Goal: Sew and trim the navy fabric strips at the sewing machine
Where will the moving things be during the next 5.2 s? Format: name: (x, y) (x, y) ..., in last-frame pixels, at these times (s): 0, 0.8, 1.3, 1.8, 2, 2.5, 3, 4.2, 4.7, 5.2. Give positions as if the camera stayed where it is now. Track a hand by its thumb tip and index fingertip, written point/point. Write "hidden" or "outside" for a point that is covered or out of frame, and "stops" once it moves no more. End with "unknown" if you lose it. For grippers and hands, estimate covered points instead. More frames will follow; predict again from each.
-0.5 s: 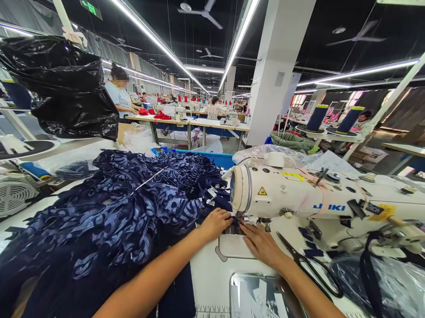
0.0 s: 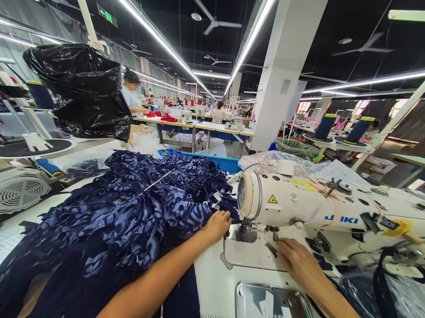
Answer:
navy fabric strip: (234, 217) (231, 223) (232, 224) (225, 236) (223, 263) (217, 288) (225, 277) (222, 257) (222, 259) (226, 266)
black-handled scissors: (319, 277) (309, 270) (254, 249) (279, 265) (307, 273) (316, 285) stops
left hand: (228, 221)/(228, 224) (220, 226)/(224, 227) (223, 229)/(225, 230) (210, 232)/(217, 233) (214, 248)/(213, 250) (214, 261)/(204, 262) (220, 277)/(224, 281) (220, 275)/(214, 286) (220, 280)/(216, 292) (218, 280)/(214, 292)
right hand: (282, 251)/(275, 248) (312, 279)/(309, 271) (255, 252)/(257, 243) (286, 271)/(285, 270) (312, 279)/(311, 274) (254, 293)/(254, 302) (245, 279)/(238, 307) (235, 264)/(233, 268) (229, 271)/(227, 281) (229, 264)/(236, 276)

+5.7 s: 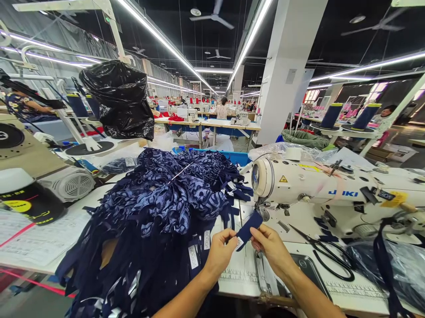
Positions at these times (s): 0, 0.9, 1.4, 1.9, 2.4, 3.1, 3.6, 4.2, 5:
navy fabric strip: (247, 231) (246, 234) (246, 235) (246, 235) (248, 234) (248, 259) (247, 260) (265, 238) (261, 226)
left hand: (239, 237)/(239, 244) (235, 233)/(235, 242) (234, 233)/(236, 242) (235, 235)/(237, 240) (241, 245)/(239, 248) (237, 243)/(247, 244) (241, 240)/(246, 239) (253, 241)/(253, 248) (249, 226)/(252, 219)
right hand: (250, 228)/(254, 238) (250, 233)/(252, 244) (251, 236)/(253, 244) (251, 234)/(254, 244) (254, 232)/(258, 244) (259, 242)/(253, 255) (252, 259)/(258, 267) (281, 233)/(279, 239) (277, 224)/(276, 230)

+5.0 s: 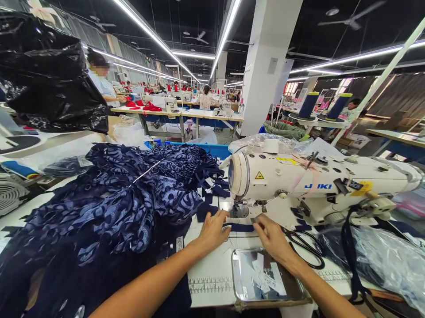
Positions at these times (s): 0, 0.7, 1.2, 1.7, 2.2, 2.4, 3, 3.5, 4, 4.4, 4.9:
navy fabric strip: (239, 227) (233, 228) (232, 229) (232, 229) (229, 230) (231, 230) (231, 231) (232, 229) stops
left hand: (226, 228)/(230, 219) (224, 231)/(229, 229) (223, 232)/(228, 225) (221, 235)/(224, 238) (221, 240)/(225, 239) (221, 241)/(226, 239) (221, 244)/(226, 237) (222, 246)/(226, 238) (224, 245)/(227, 236) (223, 245)/(227, 236) (221, 243)/(225, 238)
right hand: (255, 223)/(254, 229) (242, 228)/(247, 238) (240, 230)/(243, 238) (241, 231)/(243, 239) (233, 224)/(231, 218) (233, 225)/(229, 220) (233, 227)/(229, 222) (234, 232)/(227, 223) (235, 234)/(229, 227) (236, 237)/(229, 229) (246, 232)/(241, 224)

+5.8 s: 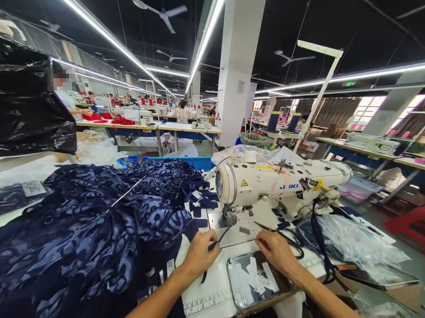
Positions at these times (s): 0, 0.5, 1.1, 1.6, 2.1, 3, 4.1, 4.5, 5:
navy fabric strip: (220, 238) (228, 236) (228, 234) (227, 232) (225, 232) (226, 234) (225, 232) (224, 231) (222, 229)
black-handled scissors: (282, 236) (282, 236) (282, 236) (282, 236) (282, 236) (282, 236) (262, 256) (246, 253) (243, 252)
left hand: (214, 245)/(217, 246) (224, 242)/(222, 245) (224, 244)/(226, 247) (222, 242)/(225, 247) (222, 241)/(226, 245) (222, 244)/(226, 248) (221, 237)/(221, 246) stops
right hand: (258, 239)/(257, 246) (232, 249)/(230, 255) (227, 241)/(229, 243) (228, 241)/(226, 246) (229, 241)/(223, 245) (229, 242)/(223, 247) (264, 260)/(267, 253) (250, 256)/(253, 251) (246, 257)/(249, 250)

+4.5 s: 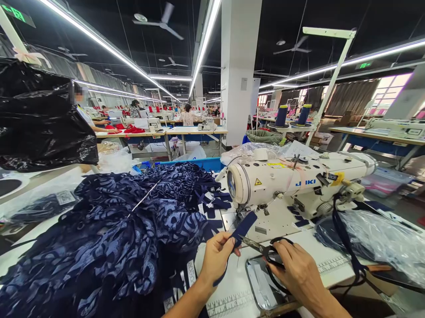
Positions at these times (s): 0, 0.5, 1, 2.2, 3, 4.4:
navy fabric strip: (240, 231) (239, 228) (238, 228) (239, 229) (237, 231) (245, 239)
black-handled scissors: (265, 252) (262, 251) (265, 251) (264, 250) (264, 249) (276, 265)
right hand: (269, 255)/(271, 250) (265, 256)/(267, 249) (268, 255)/(269, 248) (269, 256)/(269, 248) (269, 254)/(270, 245) (272, 269)/(279, 267)

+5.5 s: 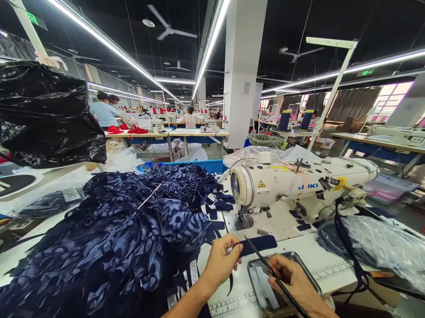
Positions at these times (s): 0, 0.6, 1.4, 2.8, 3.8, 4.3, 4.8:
navy fabric strip: (252, 246) (248, 240) (249, 239) (240, 233) (265, 267) (268, 258) (257, 240)
black-handled scissors: (274, 275) (308, 248) (300, 238) stops
left hand: (244, 247)/(241, 255) (244, 241)/(240, 249) (240, 245)/(244, 248) (232, 239)/(236, 244) (255, 271)/(257, 254) (252, 258)/(253, 263) (240, 237)/(245, 239)
right hand: (266, 280)/(277, 282) (306, 251)/(309, 253) (264, 263)/(266, 281) (255, 286)/(255, 314) (274, 260)/(279, 278) (274, 251)/(282, 261) (273, 224)/(268, 226)

